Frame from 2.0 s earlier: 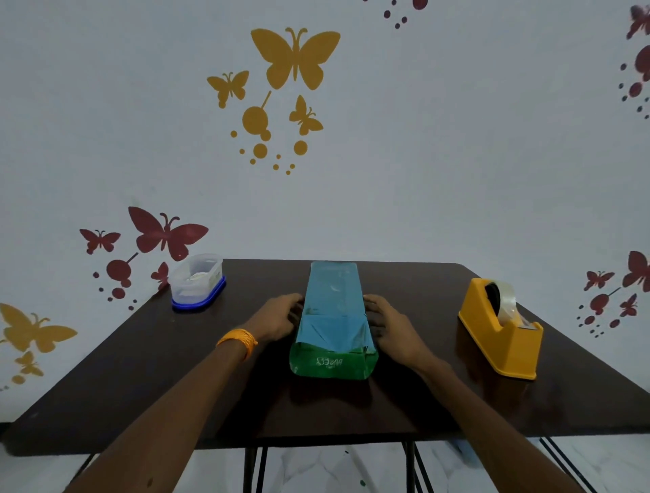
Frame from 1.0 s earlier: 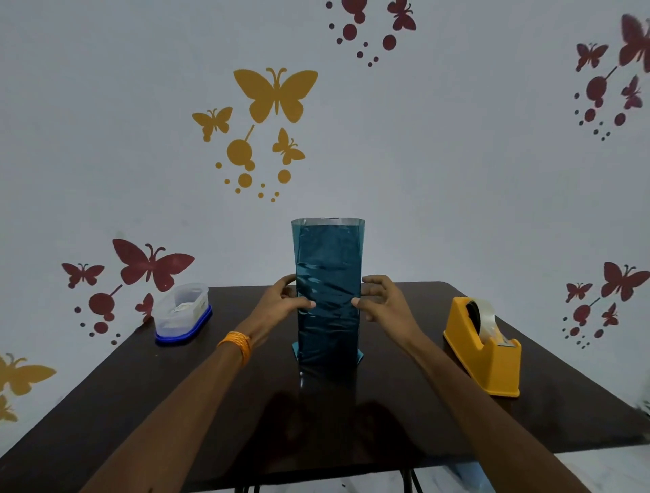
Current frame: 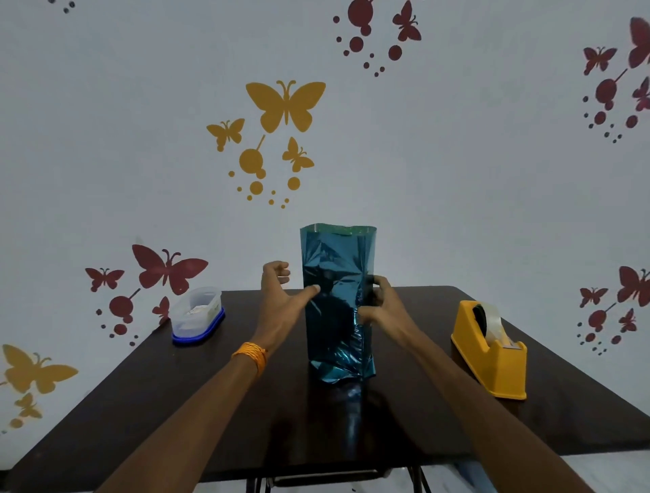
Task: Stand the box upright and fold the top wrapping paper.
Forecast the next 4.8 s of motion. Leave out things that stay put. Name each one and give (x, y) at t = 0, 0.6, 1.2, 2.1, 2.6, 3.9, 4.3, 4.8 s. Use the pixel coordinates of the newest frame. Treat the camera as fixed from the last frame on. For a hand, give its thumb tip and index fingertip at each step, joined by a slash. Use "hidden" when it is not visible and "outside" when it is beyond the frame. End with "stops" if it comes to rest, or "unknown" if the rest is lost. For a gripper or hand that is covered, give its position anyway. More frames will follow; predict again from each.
box wrapped in shiny teal paper: (339, 303) (342, 307) (339, 309) (335, 304) (335, 304) (342, 309) (338, 313) (339, 320)
left hand: (318, 286)/(291, 265) (334, 303)/(306, 275) (330, 301)/(306, 279) (510, 369)/(490, 352) (516, 371)/(499, 360) (325, 231)/(322, 212) (352, 255)/(335, 229) (358, 233)/(342, 247)
right hand: (358, 317)/(361, 284) (360, 301)/(367, 283) (355, 304)/(365, 288) (497, 337)/(517, 346) (512, 349)/(517, 361) (380, 275)/(399, 242) (382, 261)/(382, 238) (362, 252)/(367, 232)

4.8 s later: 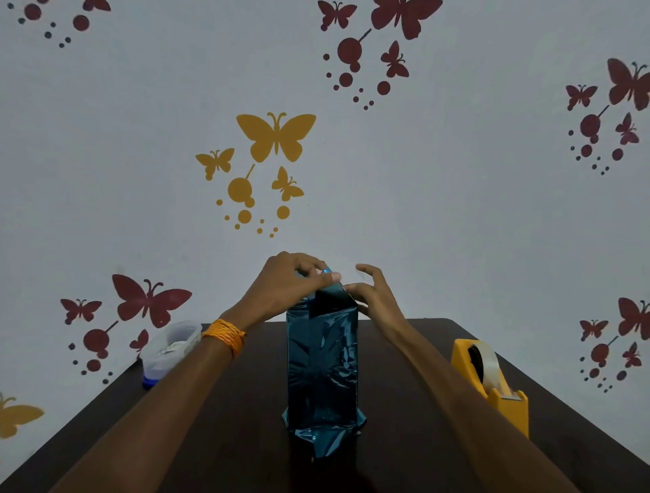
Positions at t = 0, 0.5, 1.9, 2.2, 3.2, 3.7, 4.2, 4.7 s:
left hand: (340, 272)/(324, 286) (309, 296)/(302, 280) (318, 303)/(327, 296) (315, 297)/(324, 295) (326, 300)/(330, 294) stops
right hand: (346, 290)/(353, 267) (333, 291)/(346, 265) (325, 295)/(342, 256) (346, 257)/(343, 261) (330, 290)/(321, 283) (329, 272)/(325, 277) (334, 274)/(327, 276) (333, 282)/(328, 272)

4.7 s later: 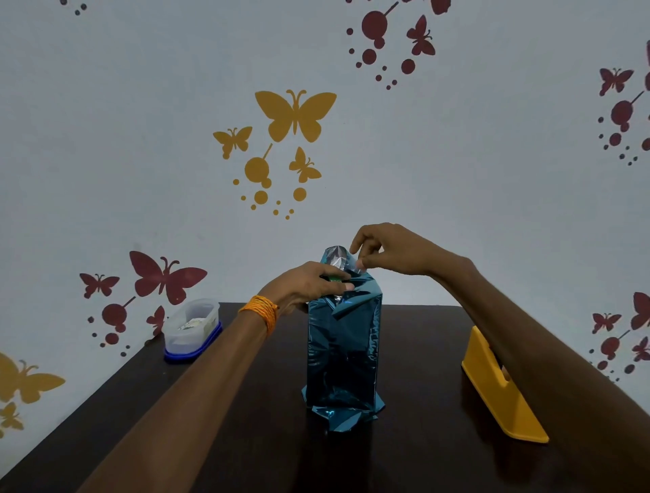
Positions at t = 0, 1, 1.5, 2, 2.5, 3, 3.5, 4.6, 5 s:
left hand: (354, 283)/(350, 275) (354, 285)/(350, 279) (353, 286)/(348, 281) (353, 284)/(347, 276) (352, 287)/(347, 277) (354, 273)/(346, 268) (338, 271)/(313, 249) (341, 282)/(312, 248) (368, 233)/(339, 206)
right hand: (359, 264)/(354, 254) (340, 268)/(344, 271) (339, 277)/(343, 271) (343, 278)/(365, 270) (355, 279)/(364, 279) (352, 278)/(367, 280) (361, 276)/(371, 282) (355, 277)/(370, 284) (381, 253)/(387, 268)

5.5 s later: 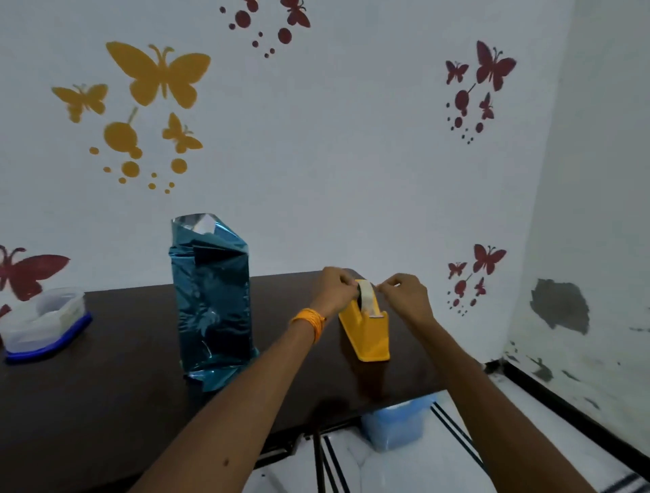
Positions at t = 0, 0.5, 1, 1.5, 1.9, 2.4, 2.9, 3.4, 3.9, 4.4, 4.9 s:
left hand: (351, 294)/(354, 295) (374, 332)/(364, 323) (375, 335)/(363, 324) (369, 339)/(360, 318) (291, 258)/(300, 247) (193, 207)/(163, 208) (167, 206)/(167, 205) (185, 240)/(182, 233) (177, 235)/(180, 229) (160, 246)/(168, 241) (186, 244)/(192, 248)
right hand: (381, 287)/(383, 296) (367, 311)/(381, 311) (379, 316)/(382, 323) (387, 340)/(387, 353) (329, 281)/(322, 274) (238, 233)/(232, 218) (231, 234)/(226, 212) (226, 238)/(222, 211) (175, 232)/(185, 194) (229, 218)/(239, 197) (215, 231)/(220, 217)

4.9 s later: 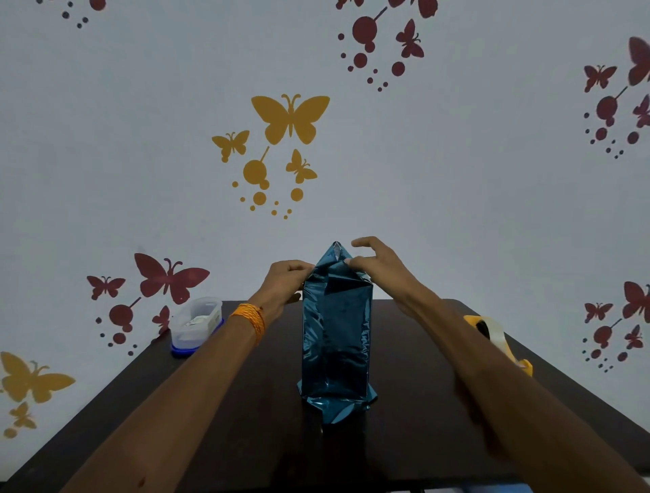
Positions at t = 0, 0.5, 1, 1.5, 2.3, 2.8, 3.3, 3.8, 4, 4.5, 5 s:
left hand: (316, 269)/(321, 274) (313, 270)/(320, 272) (312, 270)/(320, 270) (322, 259)/(329, 270) (343, 272)/(340, 278) (334, 278)/(338, 275) (341, 279)/(334, 274) (339, 277)/(330, 271) (341, 279)/(331, 274) (346, 289)/(319, 248) (346, 291)/(316, 242)
right hand: (347, 260)/(349, 246) (331, 255)/(333, 230) (355, 257)/(361, 232) (348, 244)/(354, 231) (354, 260)/(347, 240) (355, 255)/(343, 246) (347, 262)/(342, 261) (354, 252)/(354, 250) (351, 247)/(348, 248) (338, 264)/(338, 265) (335, 269)/(336, 271)

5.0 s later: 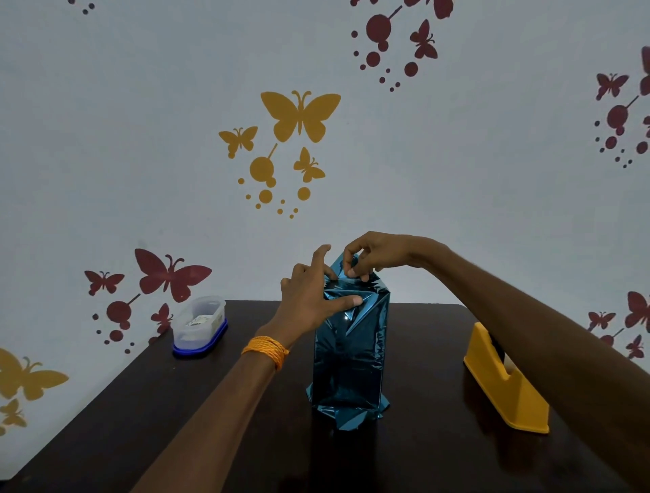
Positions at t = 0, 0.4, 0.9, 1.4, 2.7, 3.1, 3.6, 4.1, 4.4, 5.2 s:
left hand: (362, 294)/(330, 243) (361, 294)/(330, 245) (360, 292)/(332, 248) (359, 291)/(331, 248) (349, 279)/(326, 256) (331, 282)/(326, 265) (312, 236)/(317, 226) (484, 344)/(488, 342) (538, 396)/(512, 377) (539, 395)/(513, 375)
right hand: (349, 272)/(350, 273) (350, 280)/(351, 278) (362, 275)/(369, 275) (353, 275)/(359, 275) (356, 282)/(366, 282) (358, 283)/(368, 283) (400, 247)/(398, 260) (523, 330)/(516, 338) (521, 361)/(539, 376) (535, 376)/(542, 390)

